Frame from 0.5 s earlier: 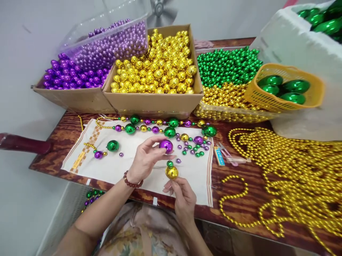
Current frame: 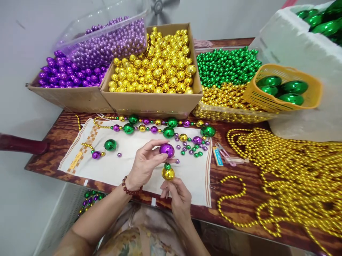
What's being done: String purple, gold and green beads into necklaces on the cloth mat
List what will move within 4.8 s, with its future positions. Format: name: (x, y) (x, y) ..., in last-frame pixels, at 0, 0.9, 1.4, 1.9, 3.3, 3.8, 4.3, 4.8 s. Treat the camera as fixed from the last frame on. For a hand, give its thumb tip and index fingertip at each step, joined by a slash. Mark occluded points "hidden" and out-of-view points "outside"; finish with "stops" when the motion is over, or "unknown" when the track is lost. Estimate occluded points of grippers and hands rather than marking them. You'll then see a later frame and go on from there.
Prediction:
long beading needle with thread: (168, 182) hidden hidden hidden (192, 194) (189, 180) (187, 166) (184, 153)
medium purple bead: (167, 151) (168, 156) (163, 151) (164, 154) (193, 177) (198, 180) (197, 180) (185, 162)
medium gold bead: (168, 174) (170, 180) (170, 176) (171, 175) (193, 187) (196, 190) (196, 190) (191, 181)
small green bead: (168, 166) (169, 173) (168, 169) (168, 169) hidden hidden hidden (188, 173)
left hand: (168, 156)/(168, 143) (166, 162)/(170, 147) (160, 154)/(165, 142) (163, 159)/(163, 143) (189, 149)/(189, 149) (218, 100)/(220, 103) (218, 100)/(234, 96) (194, 134)/(194, 133)
right hand: (169, 182)/(166, 184) (170, 183)/(167, 187) (173, 181)/(168, 184) (173, 179)/(169, 182) (192, 191)/(189, 191) (196, 192)/(191, 194) (195, 193)/(192, 194) (193, 189)/(188, 193)

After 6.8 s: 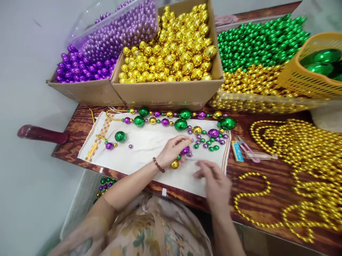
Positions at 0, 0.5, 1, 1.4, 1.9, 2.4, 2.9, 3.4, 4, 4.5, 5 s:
long beading needle with thread: (194, 139) (220, 165) (227, 165) (239, 166) outside outside (226, 181) (221, 180) (225, 175) (202, 161) (203, 157)
medium purple bead: (185, 150) (189, 171) (184, 165) hidden hidden hidden hidden hidden (149, 143) stops
medium gold bead: (174, 164) (171, 175) (166, 167) hidden hidden hidden hidden hidden (138, 141) stops
small green bead: (179, 157) (179, 172) (174, 165) hidden hidden hidden hidden hidden (144, 141) stops
small gold bead: (191, 140) (200, 169) (194, 164) (181, 160) (155, 146) (155, 148) stops
large green bead: hidden hidden hidden hidden hidden hidden hidden hidden (218, 141) (189, 176) (193, 164)
left hand: (194, 141)/(195, 142) (204, 167)/(203, 171) (199, 164)/(197, 168) (185, 163)/(183, 164) (154, 148)/(155, 146) (166, 148)/(169, 140) outside/(338, 86) outside/(320, 72) (219, 152)/(216, 126) (191, 169)/(191, 165) (198, 173)/(191, 149)
right hand: (196, 162)/(195, 162) (228, 161)/(228, 162) (230, 159)/(226, 160) (242, 160)/(233, 166) unknown

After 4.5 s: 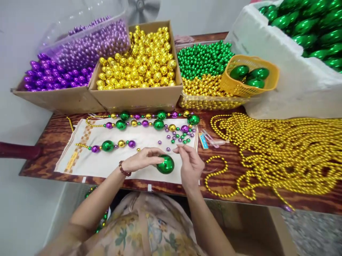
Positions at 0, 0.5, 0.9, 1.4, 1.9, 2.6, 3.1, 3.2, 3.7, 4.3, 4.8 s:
long beading needle with thread: (174, 151) (176, 148) (177, 147) (174, 152) (156, 152) (162, 155) (163, 156) (162, 157) (163, 153) (169, 155) (183, 156)
large green bead: (165, 164) (169, 155) (168, 152) (154, 138) (145, 125) (157, 139) (155, 139) (155, 139) (160, 145) (171, 165) (182, 168)
left hand: (165, 157)/(166, 156) (173, 161)/(166, 144) (170, 159)/(166, 145) (153, 144)/(151, 131) (140, 126)/(141, 115) (155, 145)/(153, 130) (153, 147)/(150, 130) (154, 147)/(150, 130) (161, 153)/(156, 134) (166, 165)/(168, 151) (174, 140)/(172, 138)
right hand: (178, 149)/(175, 147) (175, 147)/(174, 146) (176, 148)/(174, 145) (173, 164)/(171, 163) (163, 167)/(159, 166) (164, 163)/(160, 162) (165, 163)/(161, 163) (164, 163)/(160, 164) (161, 156)/(157, 160) (173, 170)/(171, 177) (182, 174)/(180, 179)

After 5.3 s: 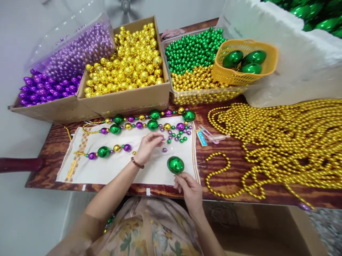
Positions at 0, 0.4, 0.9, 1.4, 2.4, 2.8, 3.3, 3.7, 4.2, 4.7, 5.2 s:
long beading needle with thread: (173, 154) (160, 156) (159, 155) (159, 156) (178, 157) (205, 153) (319, 173) (257, 159) (213, 149) (174, 157) (161, 159)
large green bead: (175, 165) (162, 168) (163, 166) (164, 166) (159, 171) (158, 173) (142, 156) (129, 143) stops
small purple bead: (163, 139) (147, 140) (147, 139) (147, 139) (171, 158) (173, 161) (154, 153) (144, 149) (144, 149) hidden hidden
medium gold bead: hidden hidden hidden hidden hidden hidden hidden hidden hidden (151, 132) (146, 139)
left hand: (162, 137)/(163, 136) (148, 138)/(150, 137) (148, 138)/(149, 137) (148, 138)/(149, 138) (173, 158)/(173, 163) (174, 166)/(174, 172) (146, 149)/(143, 150) (140, 125)/(140, 122) (123, 77)/(121, 72) (152, 137)/(150, 125) (147, 143)/(145, 133)
right hand: (177, 175)/(176, 182) (170, 178)/(170, 186) (170, 178)/(170, 185) (172, 178)/(172, 184) (176, 161)/(174, 157) (185, 157)/(184, 157) (275, 171)/(280, 179) unknown

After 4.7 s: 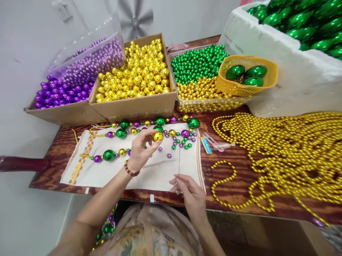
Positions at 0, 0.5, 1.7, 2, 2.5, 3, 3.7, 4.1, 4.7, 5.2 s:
long beading needle with thread: (179, 164) (166, 165) (165, 167) (165, 167) (162, 166) (158, 165) (162, 169) (192, 164) (190, 161) (181, 160)
small purple bead: (160, 149) hidden hidden hidden hidden hidden hidden hidden (167, 146) (167, 147)
medium gold bead: (158, 137) (154, 144) (160, 150) (157, 147) (156, 148) (149, 144) (157, 156) (189, 173) (189, 172) (184, 171)
left hand: (159, 142)/(158, 130) (154, 148)/(153, 138) (161, 156)/(157, 145) (158, 152)/(155, 142) (158, 154)/(154, 142) (152, 146)/(148, 139) (162, 164)/(155, 148) (165, 154)/(165, 155) (168, 147)/(169, 146) (169, 145)/(168, 145)
right hand: (177, 179)/(174, 177) (171, 182)/(167, 180) (167, 177)/(162, 177) (168, 181)/(163, 179) (163, 176)/(156, 174) (161, 179)/(156, 178) (163, 173)/(157, 175) (185, 182)/(181, 182) (188, 181)/(183, 180) (186, 179)/(184, 181)

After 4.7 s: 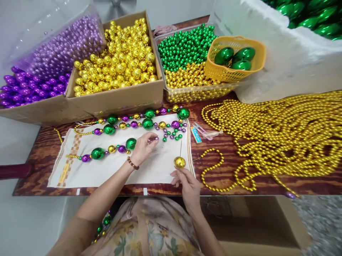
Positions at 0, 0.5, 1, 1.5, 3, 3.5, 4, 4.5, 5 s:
long beading needle with thread: (181, 151) (172, 152) (173, 152) (173, 151) hidden hidden hidden (154, 147) (153, 147)
small purple bead: (157, 139) (157, 139) hidden hidden (149, 141) (149, 141) (149, 141) (149, 141) hidden
medium gold bead: (180, 162) (175, 162) (176, 162) (176, 162) hidden hidden hidden (162, 162) (161, 162)
small green bead: (165, 139) (165, 139) (163, 137) (161, 134) hidden hidden hidden (159, 155) (157, 155)
medium purple bead: hidden hidden hidden hidden hidden hidden (90, 104) (136, 129) (137, 129)
left hand: (158, 140)/(159, 139) (158, 137)/(158, 138) (160, 140)/(159, 138) (162, 136)/(163, 134) (88, 104)/(91, 102) (73, 87)/(67, 86) (84, 101)/(90, 101) (134, 129)/(134, 125) (135, 128)/(136, 124)

